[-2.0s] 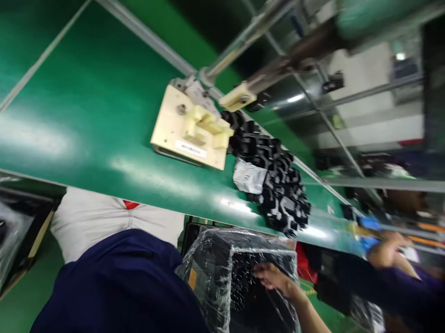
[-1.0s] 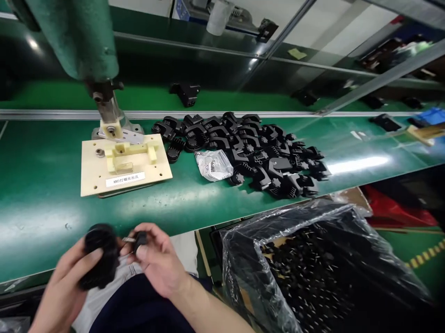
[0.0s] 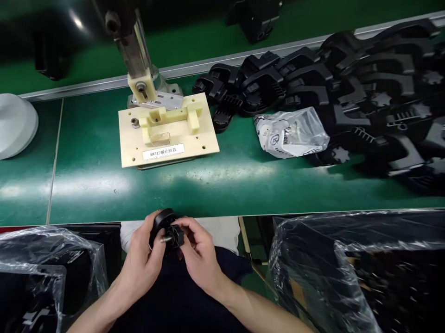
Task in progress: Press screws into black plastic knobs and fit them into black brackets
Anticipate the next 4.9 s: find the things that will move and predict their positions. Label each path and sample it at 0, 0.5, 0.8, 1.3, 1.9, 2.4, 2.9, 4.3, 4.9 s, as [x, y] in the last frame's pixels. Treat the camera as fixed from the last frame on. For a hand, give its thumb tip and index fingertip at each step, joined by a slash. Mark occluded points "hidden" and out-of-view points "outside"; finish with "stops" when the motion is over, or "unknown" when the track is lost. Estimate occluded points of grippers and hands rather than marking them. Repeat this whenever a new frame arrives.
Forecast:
black star knob with screw: [177, 236] [192, 229] [179, 229] [181, 238] [185, 243] [186, 241] [179, 240] [161, 208] hidden
black rounded clamp bracket: [161, 228] [159, 225] [159, 223] [161, 226] [163, 228] [167, 232] [169, 234] [162, 204] [168, 168]
left hand: [161, 226]/[166, 212] [158, 219]/[161, 208] [157, 220]/[161, 208] [162, 226]/[166, 210] [164, 229]/[165, 208] [168, 236]/[171, 217] [163, 242]/[160, 216] [164, 210]/[162, 196] [150, 199]/[144, 185]
right hand: [175, 226]/[170, 225] [175, 231]/[174, 212] [172, 237]/[166, 217] [165, 248]/[175, 234] [169, 251]/[180, 239] [169, 249]/[180, 236] [178, 249]/[175, 221] [177, 207]/[165, 186] [176, 182]/[168, 159]

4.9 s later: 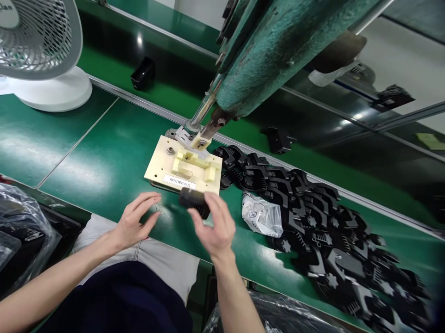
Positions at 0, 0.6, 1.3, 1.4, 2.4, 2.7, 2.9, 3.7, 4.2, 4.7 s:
black rounded clamp bracket: [195, 201] [190, 164] [199, 167] stops
left hand: [158, 213]/[165, 201] [151, 207]/[159, 201] [153, 211]/[160, 207] [153, 210]/[160, 207] [153, 211]/[161, 207] [156, 227]/[168, 223] [159, 232]/[176, 224] [170, 221]/[167, 224] [167, 224]/[170, 221] [184, 148]/[186, 143]
right hand: [187, 211]/[199, 195] [187, 165]/[189, 155] [257, 216]/[255, 217] [260, 216]/[256, 216] [241, 229]/[239, 228] [176, 226]/[175, 226] [170, 223]/[168, 225] [171, 230]/[168, 230] [177, 224]/[172, 229] [198, 149]/[192, 153]

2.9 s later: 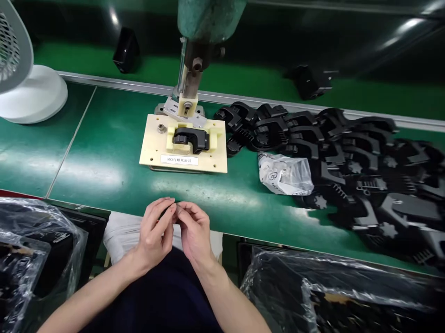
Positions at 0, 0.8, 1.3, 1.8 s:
left hand: [168, 217]/[180, 205] [174, 204]/[173, 207] [172, 207]/[175, 203] [170, 121]/[171, 114]
right hand: [176, 206]/[176, 208] [178, 212]/[175, 213] [182, 205]/[178, 211] [188, 118]/[183, 125]

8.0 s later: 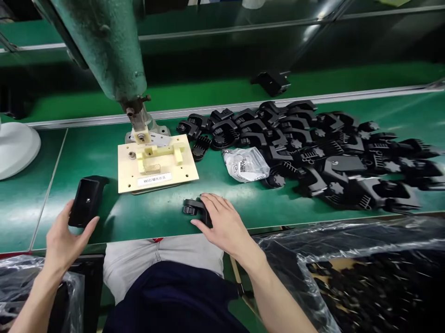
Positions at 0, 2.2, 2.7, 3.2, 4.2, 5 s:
black rounded clamp bracket: [199, 210] hidden hidden [196, 283] [146, 277] [145, 279]
black L-shaped bracket housing: [88, 201] hidden hidden hidden [124, 285] [127, 285]
right hand: [193, 216]/[196, 197] outside/[186, 321] outside [200, 298]/[190, 305] [148, 292]/[150, 284] [152, 294]/[154, 293]

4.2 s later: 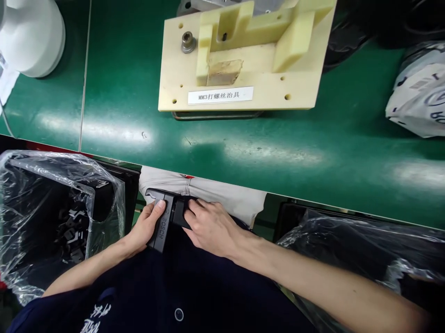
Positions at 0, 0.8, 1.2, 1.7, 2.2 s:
black star knob with screw: hidden hidden hidden [188, 166] [323, 134]
black rounded clamp bracket: [182, 210] [181, 211] [182, 209] [180, 177] [300, 151]
black L-shaped bracket housing: [162, 217] [163, 218] [160, 213] [152, 191] [250, 180]
left hand: [164, 196]/[168, 205] [167, 194]/[168, 208] [164, 196]/[168, 201] [140, 179]/[154, 177] [165, 173]/[169, 162]
right hand: [183, 223]/[186, 217] [187, 226]/[189, 225] [175, 215]/[185, 214] [174, 212]/[173, 180] [264, 207]/[248, 181]

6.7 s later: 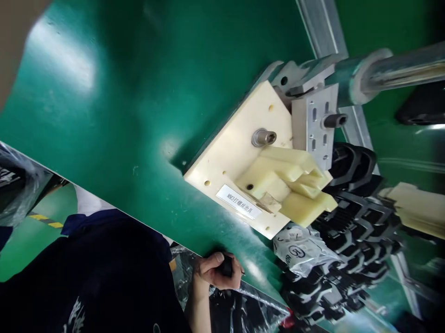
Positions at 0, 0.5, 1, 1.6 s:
black star knob with screw: [226, 265] [223, 266] [222, 265] [236, 304]
right hand: [220, 252]/[234, 259] [218, 251]/[231, 258] [219, 250]/[232, 255] [228, 303]/[244, 291]

